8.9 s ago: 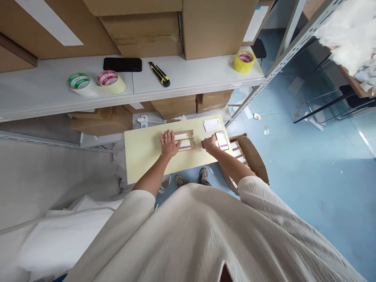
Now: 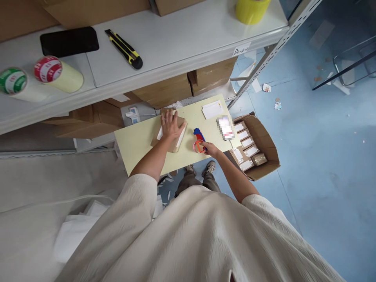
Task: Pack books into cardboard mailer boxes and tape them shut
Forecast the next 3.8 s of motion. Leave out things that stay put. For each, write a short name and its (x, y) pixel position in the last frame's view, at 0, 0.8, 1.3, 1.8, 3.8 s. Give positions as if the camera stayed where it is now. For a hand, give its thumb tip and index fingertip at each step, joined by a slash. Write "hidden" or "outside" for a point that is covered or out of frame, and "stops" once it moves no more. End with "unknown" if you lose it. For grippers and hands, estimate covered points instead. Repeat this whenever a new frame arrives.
left hand: (187, 129)/(180, 111) (185, 150)/(187, 132) (189, 144)/(188, 127) (189, 144)/(188, 127) (187, 135)/(184, 121)

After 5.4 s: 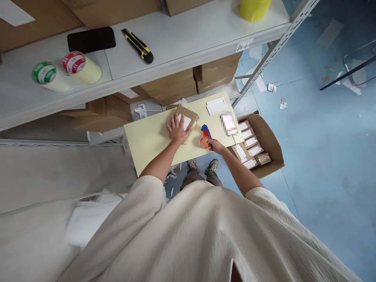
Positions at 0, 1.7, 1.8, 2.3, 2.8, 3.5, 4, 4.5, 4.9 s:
orange and blue tape dispenser: (206, 137) (204, 140) (205, 140) (207, 148) (203, 143) (215, 133) (203, 68) (192, 30) (192, 28)
left hand: (191, 127)/(182, 115) (190, 129)/(182, 119) (190, 129)/(182, 119) (191, 129)/(181, 119) (190, 130)/(182, 121) (186, 132)/(182, 121) (181, 135)/(181, 124) (181, 136)/(180, 126) (175, 130)/(176, 123)
right hand: (205, 143)/(208, 143) (205, 145)/(207, 145) (205, 145)/(207, 145) (208, 153)/(209, 151) (206, 148)/(207, 144) (213, 137)/(220, 134) (212, 75)/(212, 74) (198, 34)/(194, 20) (194, 116)/(195, 114)

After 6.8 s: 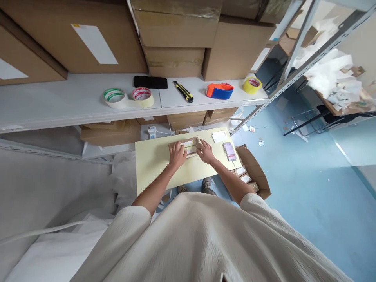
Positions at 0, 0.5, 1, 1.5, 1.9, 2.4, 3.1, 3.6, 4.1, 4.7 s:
white adhesive label: (220, 136) (220, 136) (220, 136) (218, 136) (217, 138) (217, 139) (219, 134) (210, 136) stops
left hand: (185, 151)/(186, 146) (206, 146)/(207, 142) (213, 146)/(213, 143) (215, 145)/(214, 140) (217, 145)/(214, 139) (217, 145)/(212, 141) (215, 134)/(214, 134) (205, 135)/(206, 137) (203, 138)/(206, 139) (206, 140)/(208, 142)
right hand: (197, 150)/(195, 143) (222, 146)/(220, 142) (223, 141)/(221, 137) (219, 140)/(221, 133) (219, 139)/(220, 131) (221, 139)/(221, 136) (221, 129)/(219, 133) (216, 139)/(212, 134) stops

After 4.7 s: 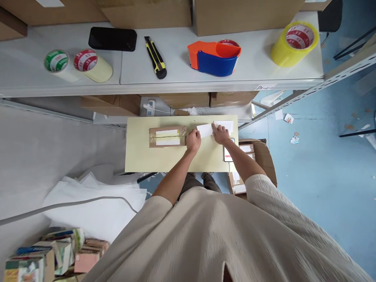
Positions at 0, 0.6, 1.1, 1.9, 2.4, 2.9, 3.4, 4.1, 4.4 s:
white adhesive label: (204, 130) (206, 132) (196, 128) (146, 137) (137, 140) (141, 140) (146, 134) (131, 142) (118, 139)
white label backing paper: hidden hidden hidden hidden hidden hidden (138, 139) (82, 157) hidden
left hand: (198, 132)/(200, 135) (199, 136)/(201, 138) (185, 130)/(185, 129) (148, 140)/(149, 142) (141, 143)/(143, 144) (144, 144)/(144, 146) (132, 143)/(130, 146) (84, 159)/(84, 159) (95, 153)/(93, 149)
right hand: (213, 133)/(213, 124) (214, 134)/(214, 123) (210, 124)/(210, 129) (146, 145)/(152, 142) (134, 147)/(142, 145) (142, 145)/(149, 146) (155, 132)/(161, 135) (123, 129)/(132, 131) (117, 131)/(129, 132)

